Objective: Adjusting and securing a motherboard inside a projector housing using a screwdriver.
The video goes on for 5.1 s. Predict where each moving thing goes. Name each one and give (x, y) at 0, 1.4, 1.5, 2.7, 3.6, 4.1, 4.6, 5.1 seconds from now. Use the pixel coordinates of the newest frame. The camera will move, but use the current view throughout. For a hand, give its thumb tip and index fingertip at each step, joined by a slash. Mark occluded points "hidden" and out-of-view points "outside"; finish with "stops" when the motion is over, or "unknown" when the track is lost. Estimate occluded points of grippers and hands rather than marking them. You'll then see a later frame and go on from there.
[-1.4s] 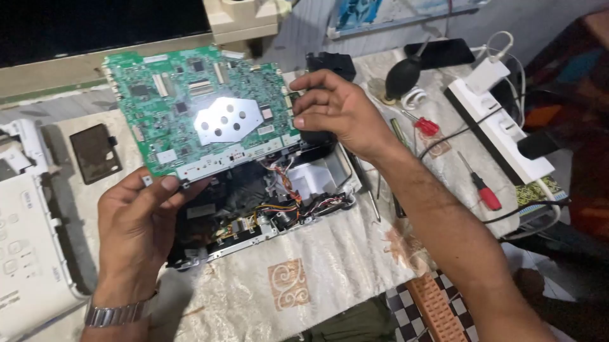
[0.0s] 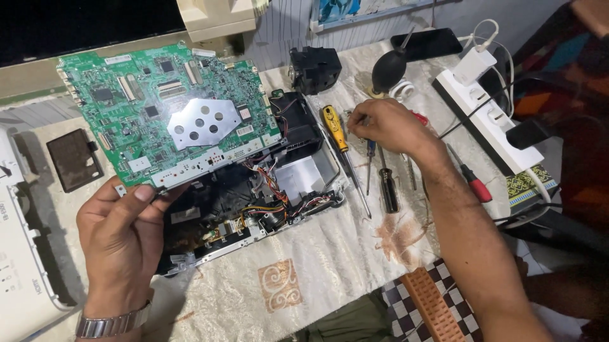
green motherboard with metal port bracket: (173, 116) (182, 123) (184, 123) (191, 123) (192, 122) (190, 118) (183, 115) (182, 115)
yellow-handled screwdriver: (344, 152) (344, 152) (344, 152) (341, 95) (337, 93) (331, 94) (354, 71) (332, 146)
left hand: (147, 189)/(137, 184) (157, 192)/(143, 206) (158, 193)/(146, 199) (158, 195)/(143, 202) (158, 192)/(144, 205) (159, 189)/(145, 206) (161, 191)/(148, 200) (154, 190)/(146, 196)
right hand: (350, 130)/(350, 127) (362, 192)/(363, 185) (361, 197)/(362, 189) (366, 38)/(375, 32) (350, 45)/(357, 34) (328, 82)/(340, 61) (342, 55)/(343, 54) (315, 132)/(302, 116)

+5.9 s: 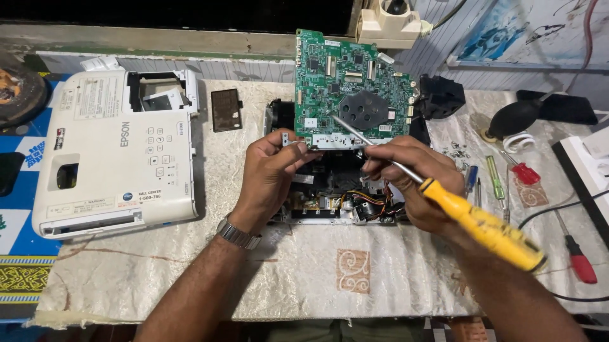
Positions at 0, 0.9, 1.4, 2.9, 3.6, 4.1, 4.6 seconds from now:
green motherboard with metal port bracket: (351, 95) (349, 94) (339, 85) (327, 86) (315, 73) (315, 78) (316, 79)
yellow-handled screwdriver: (423, 183) (413, 152) (364, 125) (345, 106) (347, 82) (338, 93) (343, 87)
right hand: (384, 168)/(369, 152) (371, 151)/(352, 147) (336, 147)/(319, 132) (305, 128)/(312, 119) (309, 115)/(305, 99) (311, 119)/(304, 108) (308, 115)/(305, 115)

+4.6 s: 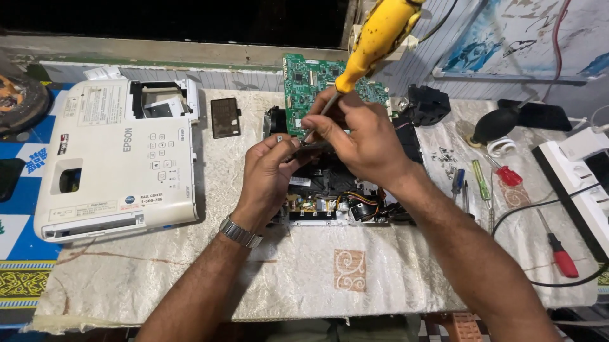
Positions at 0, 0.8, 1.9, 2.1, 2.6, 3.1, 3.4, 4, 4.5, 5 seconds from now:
green motherboard with metal port bracket: (314, 85) (317, 87) (331, 126) (331, 126) (325, 130) (319, 134) (319, 129) (312, 121) stops
yellow-handled screwdriver: (341, 91) (342, 111) (506, 119) (501, 128) (497, 132) (529, 113) (491, 81) (412, 79) (406, 89) (401, 94)
left hand: (299, 140)/(298, 140) (293, 138)/(296, 140) (294, 149)/(283, 154) (289, 148)/(287, 153) (289, 150)/(289, 166) (282, 151)/(275, 171) (286, 149)/(275, 171) (331, 161)/(333, 139) (325, 160)/(327, 155) (328, 160)/(329, 155)
right hand: (309, 116)/(306, 117) (303, 130)/(304, 126) (479, 132)/(478, 147) (478, 140)/(475, 149) (475, 143)/(470, 151) (488, 123)/(473, 129) (450, 98)/(434, 103) (371, 100)/(356, 104) (362, 110)/(350, 111) (359, 118)/(346, 120)

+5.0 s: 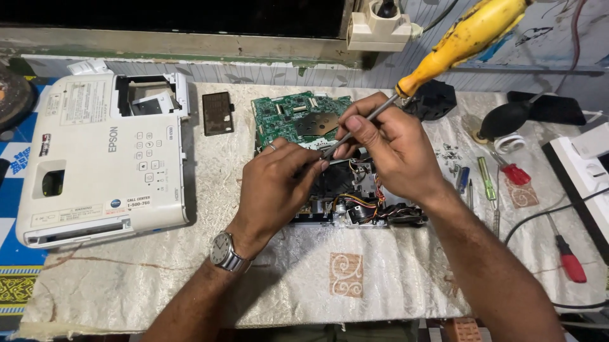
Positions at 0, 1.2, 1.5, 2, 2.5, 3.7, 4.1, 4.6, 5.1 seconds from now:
green motherboard with metal port bracket: (304, 122) (312, 115) (312, 115) (312, 117) (312, 116) (313, 117) (314, 117) (314, 115) (318, 136)
yellow-handled screwdriver: (399, 94) (416, 56) (413, 56) (403, 56) (396, 52) (394, 57) (392, 56) (427, 45) (440, 45)
left hand: (321, 164)/(321, 158) (325, 154)/(333, 140) (325, 153)/(332, 141) (324, 153)/(333, 140) (324, 155)/(332, 140) (324, 155)/(333, 142) (324, 156)/(333, 142) (331, 159)/(336, 140) (355, 121)/(375, 126)
right hand: (352, 120)/(338, 122) (385, 81)/(382, 79) (384, 81)/(380, 79) (373, 85)/(375, 88) (379, 87)/(377, 90) (377, 85)/(390, 80) (379, 84)/(375, 84) (396, 70)/(399, 66) (409, 76)/(412, 68)

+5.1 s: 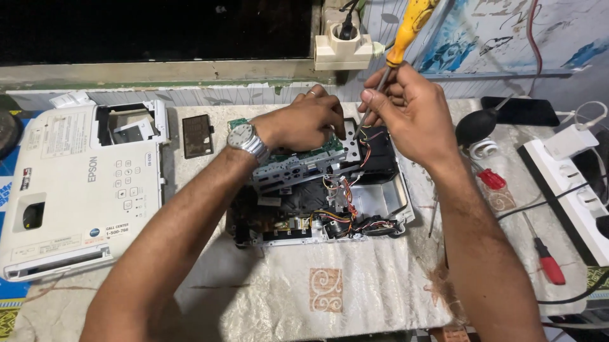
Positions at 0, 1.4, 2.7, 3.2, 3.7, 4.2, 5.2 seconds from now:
yellow-handled screwdriver: (391, 66) (365, 75) (341, 83) (340, 86) (339, 78) (340, 79) (350, 83)
left hand: (324, 138)/(345, 141) (333, 149)/(334, 148) (322, 149)/(334, 141) (327, 143)/(327, 141) (334, 148)/(333, 143) (329, 144)/(323, 146) (329, 154)/(329, 149)
right hand: (366, 95)/(369, 88) (348, 101)/(344, 91) (333, 108)/(338, 104) (336, 109)/(328, 110) (338, 110)/(335, 105) (333, 110)/(329, 102) (336, 118)/(345, 117)

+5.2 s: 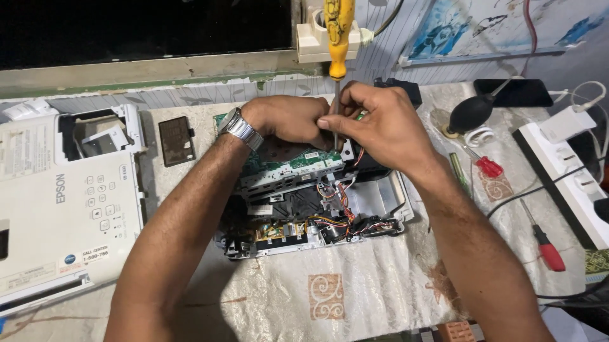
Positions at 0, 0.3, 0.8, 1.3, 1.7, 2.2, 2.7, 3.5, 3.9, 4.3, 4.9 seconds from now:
green motherboard with metal port bracket: (283, 152) (276, 146) (276, 146) (276, 146) (274, 139) (274, 139) (273, 147) (264, 138) (190, 155) (183, 143) (198, 147)
yellow-handled screwdriver: (337, 78) (345, 78) (343, 74) (348, 76) (342, 82) (376, 42) (336, 103) (347, 109) (301, 175) (336, 165) (339, 115)
left hand: (319, 155)/(318, 148) (305, 120)/(321, 117) (155, 57)/(168, 62) (240, 117)/(231, 95) (306, 188)/(307, 145) (298, 170)/(304, 142) (182, 83)/(186, 97) (221, 247)/(234, 241) (231, 227)/(229, 232) (229, 214)/(208, 217) (204, 194)/(204, 198)
right hand: (324, 118)/(334, 116) (323, 121)/(339, 117) (325, 116)/(334, 113) (327, 114)/(333, 104) (324, 110)/(326, 106) (353, 74)/(352, 74) (333, 135)/(345, 135) (320, 155)/(357, 139) (262, 223)/(306, 207) (341, 174)/(314, 188) (326, 125)/(345, 82)

